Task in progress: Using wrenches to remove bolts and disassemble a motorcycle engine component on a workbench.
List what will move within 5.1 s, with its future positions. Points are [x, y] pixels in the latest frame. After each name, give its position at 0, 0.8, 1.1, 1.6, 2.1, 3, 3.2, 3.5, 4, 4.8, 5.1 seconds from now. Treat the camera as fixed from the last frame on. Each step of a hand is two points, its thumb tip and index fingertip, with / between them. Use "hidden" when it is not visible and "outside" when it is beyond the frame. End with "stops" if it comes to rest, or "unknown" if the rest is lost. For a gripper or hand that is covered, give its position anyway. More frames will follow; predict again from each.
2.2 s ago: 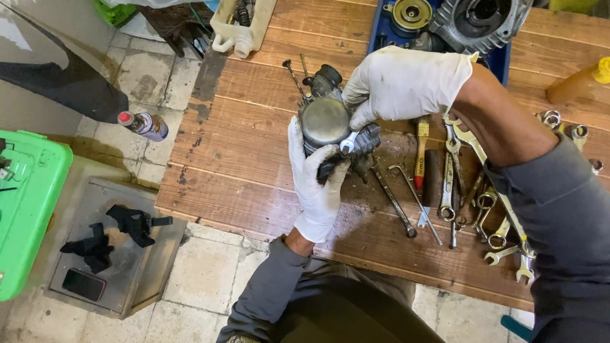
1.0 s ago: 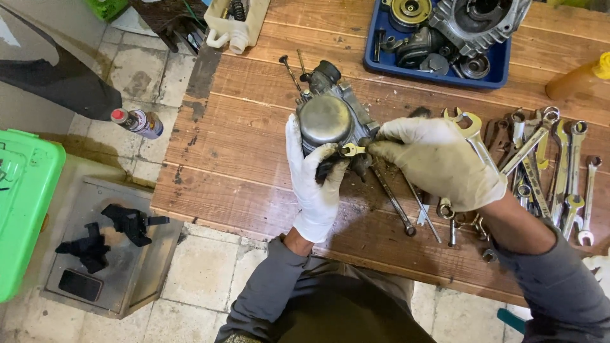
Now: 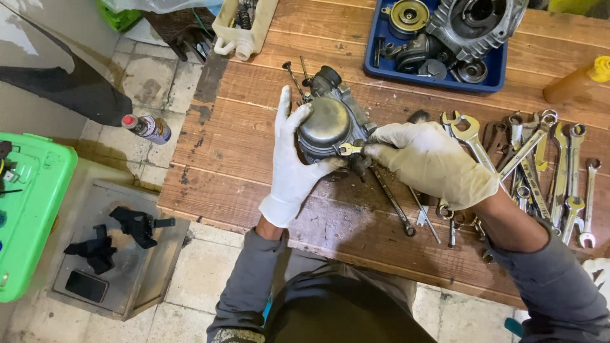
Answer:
small combination wrench: [358, 150] [357, 151] [357, 151] [355, 153] [354, 156] [348, 164] [348, 165] [347, 166] [356, 159] [406, 148] [396, 148]
left hand: [346, 164]/[308, 103] [351, 165]/[309, 104] [351, 164]/[310, 105] [349, 164]/[311, 106] [348, 166]/[309, 107] [346, 172]/[303, 114] [345, 171]/[303, 115] [344, 171]/[302, 115] [349, 166]/[306, 113] [362, 156]/[310, 103] [335, 147]/[295, 99]
right hand: [371, 153]/[365, 143] [368, 152]/[363, 143] [364, 152]/[357, 145] [367, 157]/[362, 147] [361, 162]/[359, 149] [357, 170]/[352, 158] [357, 170]/[352, 158] [358, 175]/[354, 164] [365, 159]/[361, 156] [412, 155]/[412, 157] [409, 162]/[407, 166]

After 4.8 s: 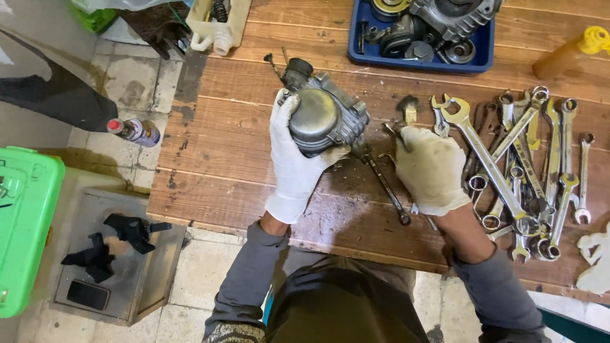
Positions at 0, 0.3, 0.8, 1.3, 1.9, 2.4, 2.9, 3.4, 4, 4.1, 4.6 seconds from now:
small combination wrench: [396, 136] [387, 136] [398, 152] stops
left hand: [350, 149]/[293, 97] [323, 141]/[278, 93] [300, 138]/[270, 75] [302, 118]/[280, 78] [297, 79]/[278, 72] [304, 90]/[287, 75] [305, 85]/[290, 73] [301, 79]/[292, 77] [320, 139]/[298, 71] [324, 152]/[307, 75] [320, 153]/[313, 96]
right hand: [403, 143]/[404, 144] [401, 150]/[399, 155] [325, 184]/[362, 106] [319, 168]/[346, 100] [326, 160]/[338, 80] [341, 136]/[340, 82] [331, 138]/[344, 87] [345, 129]/[351, 90] [377, 84]/[385, 119] [371, 97]/[371, 118] [369, 79]/[370, 74]

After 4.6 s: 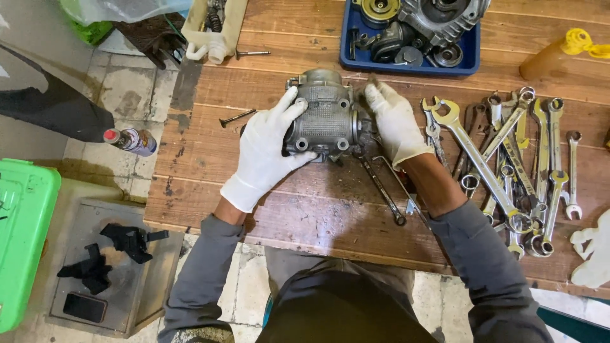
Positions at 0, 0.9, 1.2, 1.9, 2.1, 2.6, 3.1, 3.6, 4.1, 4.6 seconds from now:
dark engine valve: [237, 117] [237, 117] [237, 117] [237, 117] [237, 117] [237, 117] [237, 117] [237, 117] [237, 115] [241, 89]
left hand: [315, 157]/[306, 102] [317, 148]/[304, 94] [318, 142]/[300, 93] [322, 139]/[298, 90] [323, 139]/[299, 91] [322, 138]/[298, 91] [327, 142]/[296, 97] [302, 150]/[284, 95] [226, 130]/[222, 112] [232, 94]/[228, 99]
right hand: [361, 85]/[362, 80] [348, 202]/[351, 189] [338, 208]/[332, 192] [331, 203]/[324, 191] [330, 203]/[325, 190] [328, 199]/[327, 191] [327, 197]/[325, 189] [330, 199]/[327, 194] [332, 199]/[332, 203] [330, 196]/[330, 199]

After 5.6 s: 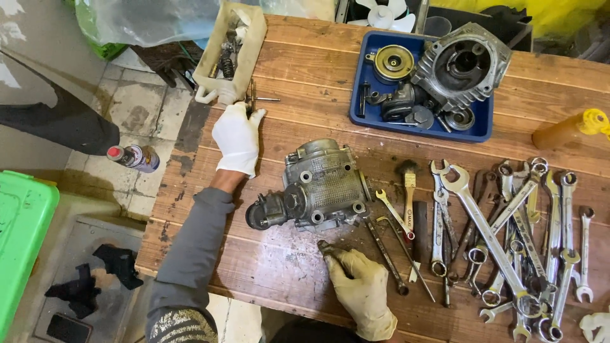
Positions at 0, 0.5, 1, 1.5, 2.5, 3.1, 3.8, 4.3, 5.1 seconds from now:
left hand: [262, 109]/[247, 109] [251, 117]/[244, 114] [310, 228]/[290, 162] [315, 223]/[287, 170] [316, 229]/[285, 184] [315, 228]/[287, 186] [314, 228]/[287, 188] [313, 225]/[288, 188] [316, 232]/[290, 191]
right hand: [329, 258]/[332, 257] [331, 257]/[336, 266] [331, 267]/[337, 275] [331, 294]/[339, 295] [343, 314]/[350, 310] [345, 306]/[353, 304] [342, 301]/[350, 304] stops

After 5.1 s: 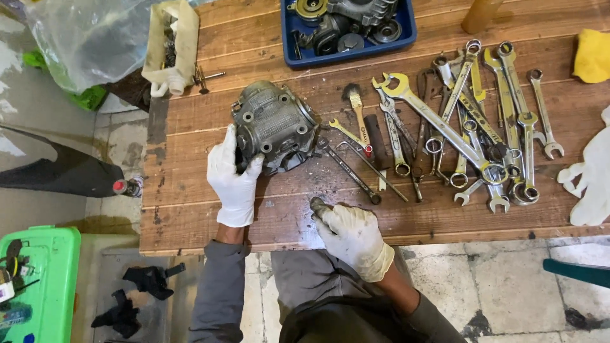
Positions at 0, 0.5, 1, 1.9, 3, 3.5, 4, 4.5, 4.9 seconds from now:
left hand: [264, 156]/[230, 126] [263, 155]/[233, 129] [262, 154]/[233, 129] [251, 156]/[233, 130] [243, 152]/[230, 129] stops
right hand: [316, 219]/[327, 225] [319, 221]/[328, 225] [319, 221]/[328, 224] [318, 220]/[331, 223] [312, 225]/[315, 220] [313, 224]/[313, 217] [313, 219]/[316, 217] [323, 223]/[323, 192] [318, 226]/[309, 198]

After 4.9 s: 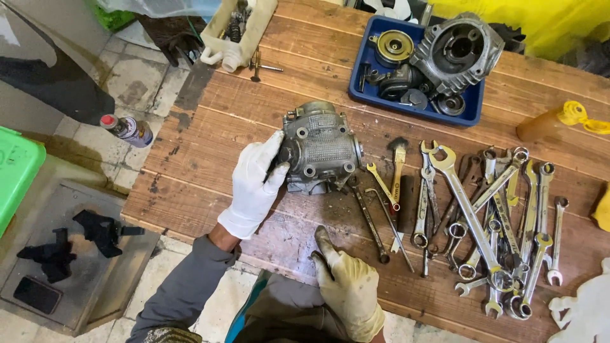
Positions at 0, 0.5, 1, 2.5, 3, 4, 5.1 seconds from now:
grey metal cylinder head: [317, 149] [319, 151] [318, 150] [317, 150] [318, 151] [319, 148] [309, 133]
left hand: [284, 164]/[279, 136] [277, 122]/[282, 101] [291, 112]/[298, 109] [293, 116]/[294, 112] [293, 115]/[294, 112] [291, 114]/[295, 115] [276, 103]/[277, 102]
right hand: [318, 260]/[320, 230] [320, 257]/[323, 243] [323, 255]/[326, 242] [322, 255]/[324, 240] [322, 256]/[324, 240] [287, 223]/[331, 187] [343, 188]/[369, 162]

